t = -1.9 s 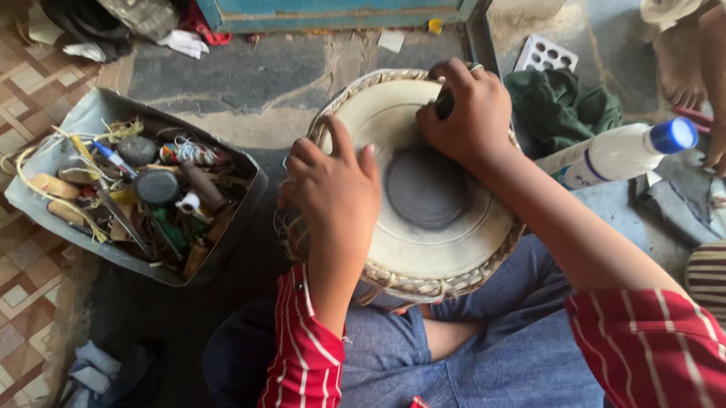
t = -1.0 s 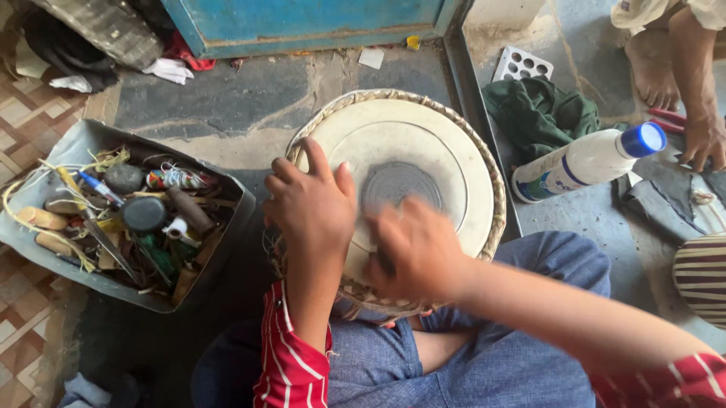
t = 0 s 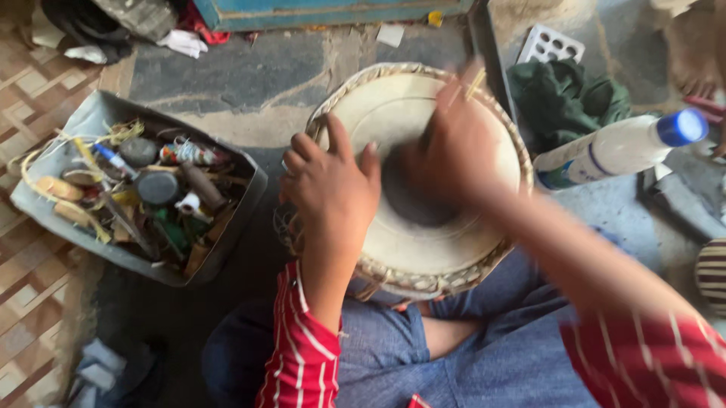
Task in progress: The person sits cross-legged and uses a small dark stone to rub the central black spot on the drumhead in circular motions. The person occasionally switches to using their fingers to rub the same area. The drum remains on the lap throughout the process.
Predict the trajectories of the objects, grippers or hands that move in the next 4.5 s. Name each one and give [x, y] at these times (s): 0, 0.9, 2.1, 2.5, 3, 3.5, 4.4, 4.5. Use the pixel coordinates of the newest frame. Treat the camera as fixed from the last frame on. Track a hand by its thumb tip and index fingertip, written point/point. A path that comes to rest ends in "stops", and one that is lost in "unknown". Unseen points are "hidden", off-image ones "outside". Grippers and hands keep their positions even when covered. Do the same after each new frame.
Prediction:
small dark polishing stone: [431, 141] [419, 200] [432, 146] [455, 92] [432, 196] [438, 171] [420, 252] [429, 242]
right hand: [409, 147]/[447, 83] [409, 193]/[414, 172] [400, 154]/[426, 127] [416, 146]/[457, 82] [409, 170]/[451, 84] [411, 187]/[442, 106] [413, 268]/[413, 197] [420, 286]/[415, 201]

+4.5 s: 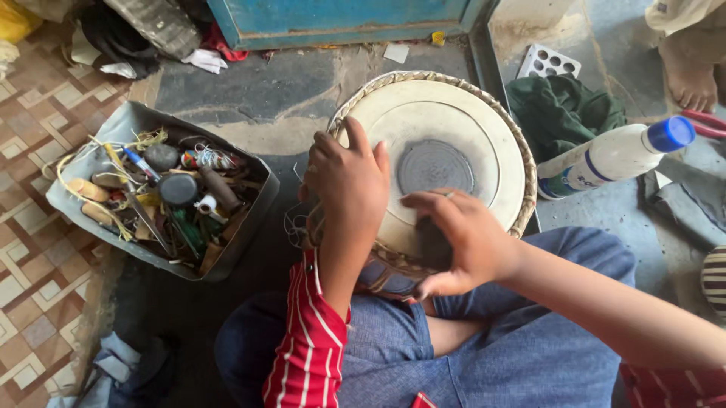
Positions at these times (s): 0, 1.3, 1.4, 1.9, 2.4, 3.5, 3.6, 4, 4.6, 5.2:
small dark polishing stone: [432, 240] [434, 130] [431, 138] [410, 230] [428, 128] [482, 239] [487, 236] [502, 233] [507, 230] [518, 219]
tabla drum with black center spot: [430, 179] [421, 197] [419, 198] [415, 195] [403, 192] [406, 182] stops
left hand: [382, 145]/[344, 123] [372, 157]/[346, 128] [368, 157]/[341, 126] [362, 155]/[335, 126] [350, 146]/[325, 115] [449, 251]/[385, 198] [447, 239]/[388, 188] [437, 230]/[400, 182] [460, 237]/[411, 172] [449, 204]/[387, 141]
right hand: [424, 283]/[419, 201] [406, 137]/[432, 69] [397, 180]/[414, 107] [389, 259]/[393, 176] [376, 200]/[398, 110] [508, 229]/[469, 203] [528, 227]/[483, 201] [549, 219]/[501, 205] [566, 202]/[516, 198] [580, 182]/[530, 185]

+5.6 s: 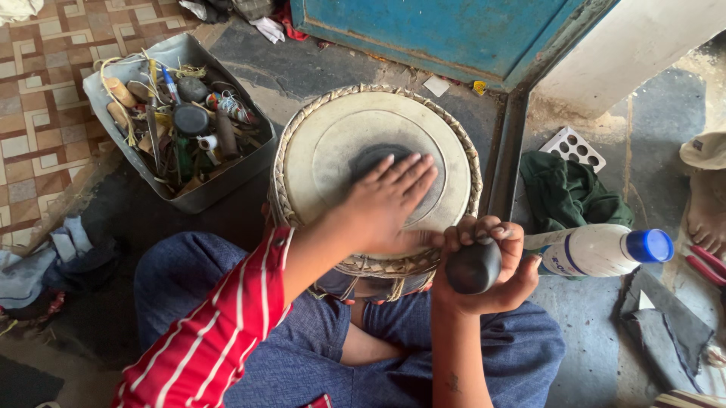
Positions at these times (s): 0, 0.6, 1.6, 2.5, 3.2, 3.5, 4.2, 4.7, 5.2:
small dark polishing stone: [473, 267] [461, 275] [451, 278] [417, 239] hidden hidden hidden hidden hidden
tabla drum with black center spot: [377, 187] [377, 187] [377, 187] [377, 187] [368, 185] [363, 181] [357, 178] [350, 179] [346, 179]
left hand: [441, 236]/[435, 162] [422, 243]/[418, 175] [398, 197]/[400, 146] [385, 238]/[369, 186] [387, 143]/[371, 89] [391, 121]/[370, 83] [384, 125]/[353, 71] [407, 148]/[388, 76] [434, 224]/[428, 151]
right hand: [543, 264]/[496, 242] [527, 277]/[483, 251] [508, 288]/[476, 257] [445, 224]/[460, 210] [456, 215]/[471, 198] [458, 216]/[464, 203] [451, 225]/[463, 214] [431, 235]/[468, 213] [431, 232]/[464, 210]

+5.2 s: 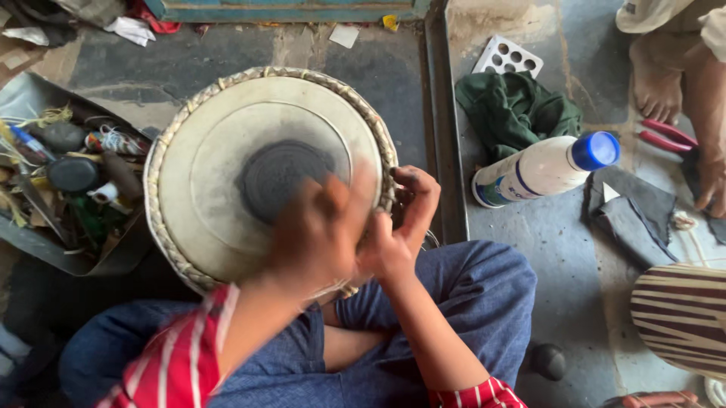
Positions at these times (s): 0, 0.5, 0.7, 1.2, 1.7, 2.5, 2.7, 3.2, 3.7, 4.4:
left hand: [379, 202]/[343, 128] [300, 106]/[202, 35] [335, 149]/[243, 64] [287, 112]/[250, 62] [250, 110]/[225, 72] [295, 83]/[191, 10] [339, 152]/[268, 77] [268, 88]/[230, 87] [351, 186]/[315, 126] [335, 133]/[294, 95]
right hand: [383, 205]/[408, 172] [377, 204]/[408, 166] [379, 208]/[408, 168] [380, 205]/[398, 170] [385, 204]/[398, 167] [386, 204]/[409, 168] [387, 208]/[412, 172] [388, 211]/[392, 188] [385, 208]/[385, 191] [385, 204]/[387, 186]

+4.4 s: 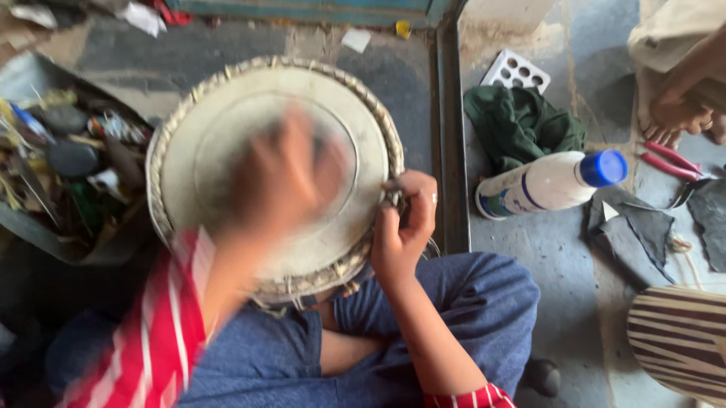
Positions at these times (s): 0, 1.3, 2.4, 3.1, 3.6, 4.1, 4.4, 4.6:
left hand: [346, 134]/[307, 93] [342, 140]/[283, 68] [366, 162]/[324, 87] [314, 99]/[274, 41] [327, 122]/[313, 74] [322, 98]/[279, 47] [344, 119]/[293, 57] [366, 146]/[316, 76]
right hand: [390, 209]/[393, 190] [389, 201]/[398, 181] [396, 199]/[412, 180] [399, 202]/[409, 181] [400, 199]/[411, 176] [396, 200]/[405, 162] [386, 199]/[392, 181] [387, 201]/[396, 187]

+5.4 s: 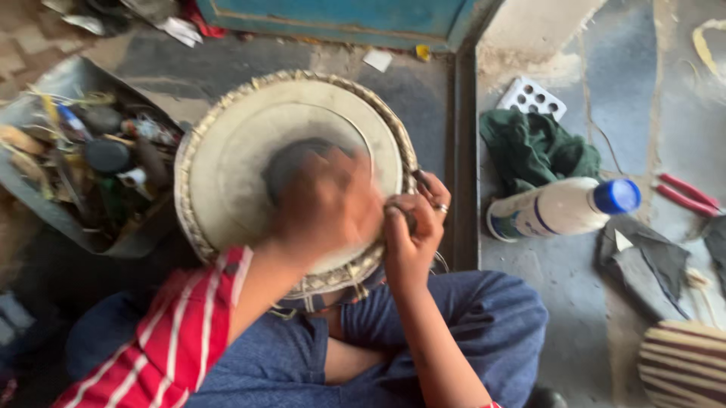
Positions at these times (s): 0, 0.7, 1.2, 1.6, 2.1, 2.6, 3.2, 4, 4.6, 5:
small dark polishing stone: hidden hidden hidden hidden hidden hidden [364, 207] [354, 169] [311, 273] [346, 206]
tabla drum with black center spot: [297, 189] [298, 189] [301, 188] [302, 187] [302, 186] [303, 189] [303, 189] [336, 203] [342, 203] [343, 202]
left hand: [361, 163]/[346, 147] [359, 160]/[342, 133] [369, 186]/[360, 169] [376, 185]/[366, 168] [382, 185]/[370, 167] [393, 190]/[378, 168] [328, 178]/[318, 123] [296, 153]/[257, 117] stops
right hand: [392, 210]/[390, 207] [397, 208]/[397, 196] [406, 203]/[414, 206] [414, 204]/[423, 197] [417, 210]/[428, 187] [423, 222]/[423, 221] [354, 232]/[369, 195] [319, 158]/[350, 142] [286, 295]/[307, 237] [325, 224]/[355, 177]

